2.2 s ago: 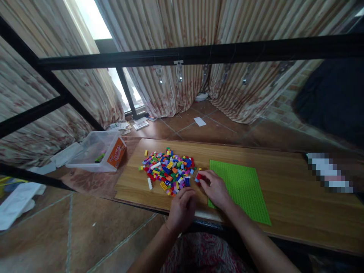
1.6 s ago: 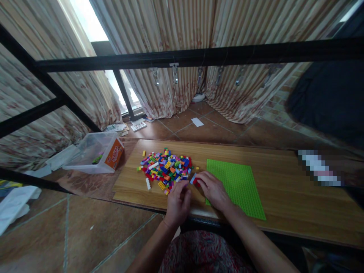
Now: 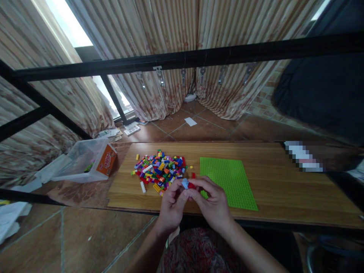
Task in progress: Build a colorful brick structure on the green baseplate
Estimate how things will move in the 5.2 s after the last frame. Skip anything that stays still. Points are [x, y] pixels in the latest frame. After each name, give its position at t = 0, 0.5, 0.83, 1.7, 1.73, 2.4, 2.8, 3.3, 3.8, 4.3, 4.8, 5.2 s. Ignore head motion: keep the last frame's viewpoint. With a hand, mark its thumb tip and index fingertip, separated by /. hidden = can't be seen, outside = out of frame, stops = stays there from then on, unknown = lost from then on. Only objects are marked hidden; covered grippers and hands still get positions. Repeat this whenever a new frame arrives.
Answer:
light blue brick: [185, 184] [186, 185] [183, 186] [170, 176] [170, 176] [167, 178] [167, 178] [167, 178] hidden hidden hidden hidden
small red brick: [192, 186] [194, 181] [192, 179] [184, 175] [184, 175] [184, 177] hidden hidden hidden hidden hidden hidden
dark blue brick: hidden hidden hidden hidden hidden [179, 162] [179, 161] [173, 166] [169, 180] [173, 182] [172, 185] [153, 185]
long red brick: hidden hidden hidden hidden hidden hidden hidden hidden hidden [182, 183] [182, 175] [181, 170]
left hand: [191, 191]/[193, 187] [185, 185]/[189, 184] [181, 186]/[187, 181] [171, 179]/[172, 173] [171, 179]/[172, 173] [166, 200]/[163, 185] [166, 194]/[164, 181] [169, 184]/[163, 174] [170, 184]/[170, 173] [172, 182]/[174, 180] [172, 186]/[173, 185] [153, 187]/[153, 184]
right hand: [189, 190]/[186, 184] [195, 179]/[191, 174] [190, 179]/[186, 175] [187, 179]/[184, 172] [187, 180]/[184, 172] [187, 169]/[184, 163] [179, 163]/[179, 161] [179, 169]/[174, 165] [173, 185]/[166, 176] [175, 187]/[171, 175] [185, 178]/[181, 176] [182, 166]/[178, 165]

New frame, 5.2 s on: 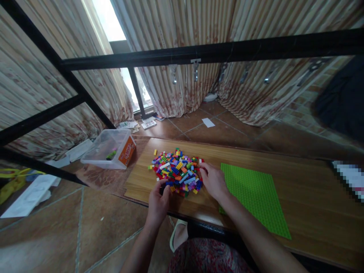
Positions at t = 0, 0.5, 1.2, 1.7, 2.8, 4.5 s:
long light blue brick: hidden hidden hidden hidden [170, 177] [160, 170]
left hand: [170, 186]/[169, 182] [168, 185]/[169, 174] [164, 186]/[166, 174] [164, 188]/[166, 174] [170, 177]/[172, 176] [167, 172]/[165, 165]
right hand: [202, 169]/[197, 167] [189, 166]/[184, 162] [190, 166]/[186, 167] [174, 163]/[176, 164] [191, 171]/[190, 171] [181, 156]/[179, 156]

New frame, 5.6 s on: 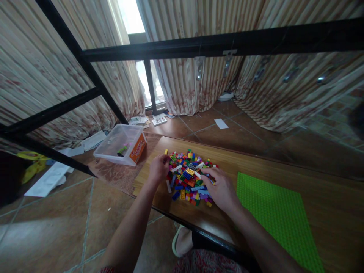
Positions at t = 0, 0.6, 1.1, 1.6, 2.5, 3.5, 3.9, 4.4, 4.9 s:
small green, yellow and lilac brick stack: hidden [186, 168] [188, 170] [197, 175] [212, 182] [212, 182] [215, 183] [214, 185] [214, 186]
left hand: [168, 161]/[171, 159] [182, 171]/[186, 168] [189, 174]/[186, 167] [194, 175]/[199, 175] [176, 157]/[176, 159] [176, 155]/[178, 158] [177, 158]/[179, 157] [174, 158]/[179, 158] [175, 161]/[179, 161]
right hand: [203, 175]/[199, 173] [188, 171]/[182, 165] [199, 173]/[195, 168] [201, 174]/[194, 166] [215, 177]/[208, 174] [217, 180]/[208, 177] [219, 181]/[211, 177] [219, 181]/[211, 179] [220, 183]/[212, 178]

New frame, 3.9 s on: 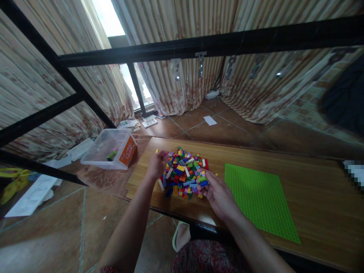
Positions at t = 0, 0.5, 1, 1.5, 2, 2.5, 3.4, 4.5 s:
left hand: [167, 157]/[170, 156] [165, 157]/[169, 156] [166, 160]/[170, 160] [167, 160]/[170, 160] [170, 160]/[171, 160] [198, 177]/[195, 186] [178, 166]/[178, 166] [205, 182]/[208, 186]
right hand: [205, 172]/[199, 171] [205, 173]/[199, 172] [205, 175]/[199, 171] [203, 177]/[202, 172] [204, 179]/[203, 170] [202, 181]/[200, 171] [201, 181]/[201, 173] [212, 181]/[206, 186]

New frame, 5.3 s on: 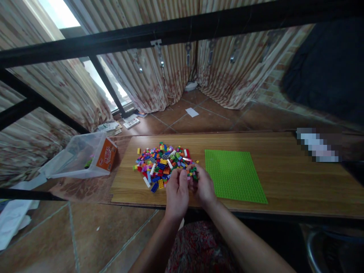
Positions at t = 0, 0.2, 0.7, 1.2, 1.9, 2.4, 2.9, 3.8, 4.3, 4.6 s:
small green, yellow and lilac brick stack: [192, 172] [192, 174] hidden hidden [186, 173] [179, 167] hidden hidden hidden hidden
left hand: [185, 170]/[188, 177] [185, 169]/[187, 175] [189, 170]/[190, 175] [194, 170]/[195, 178] [183, 167]/[190, 174] [167, 184]/[164, 178] [158, 190]/[157, 185] [163, 185]/[163, 180] [170, 186]/[171, 180] [168, 184]/[170, 178]
right hand: [195, 163]/[189, 171] [194, 163]/[188, 171] [190, 163]/[186, 172] [196, 162]/[192, 172] [191, 163]/[186, 168] [173, 157]/[172, 163] [156, 157]/[157, 156] [184, 180]/[180, 175] [179, 181]/[172, 178] [176, 181]/[171, 180]

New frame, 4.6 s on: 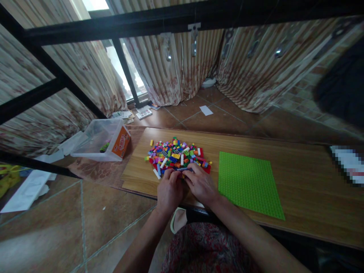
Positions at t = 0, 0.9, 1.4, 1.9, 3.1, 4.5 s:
small pink brick: hidden [179, 172] [185, 176] [184, 180] hidden hidden
left hand: [178, 180]/[181, 174] [178, 176]/[180, 174] [185, 174]/[184, 183] [183, 170]/[183, 183] [172, 155]/[171, 165] [174, 163]/[170, 159]
right hand: [187, 178]/[182, 176] [183, 173]/[182, 176] [185, 169]/[185, 175] [185, 172]/[186, 178] [184, 157]/[184, 159] [182, 158]/[178, 155]

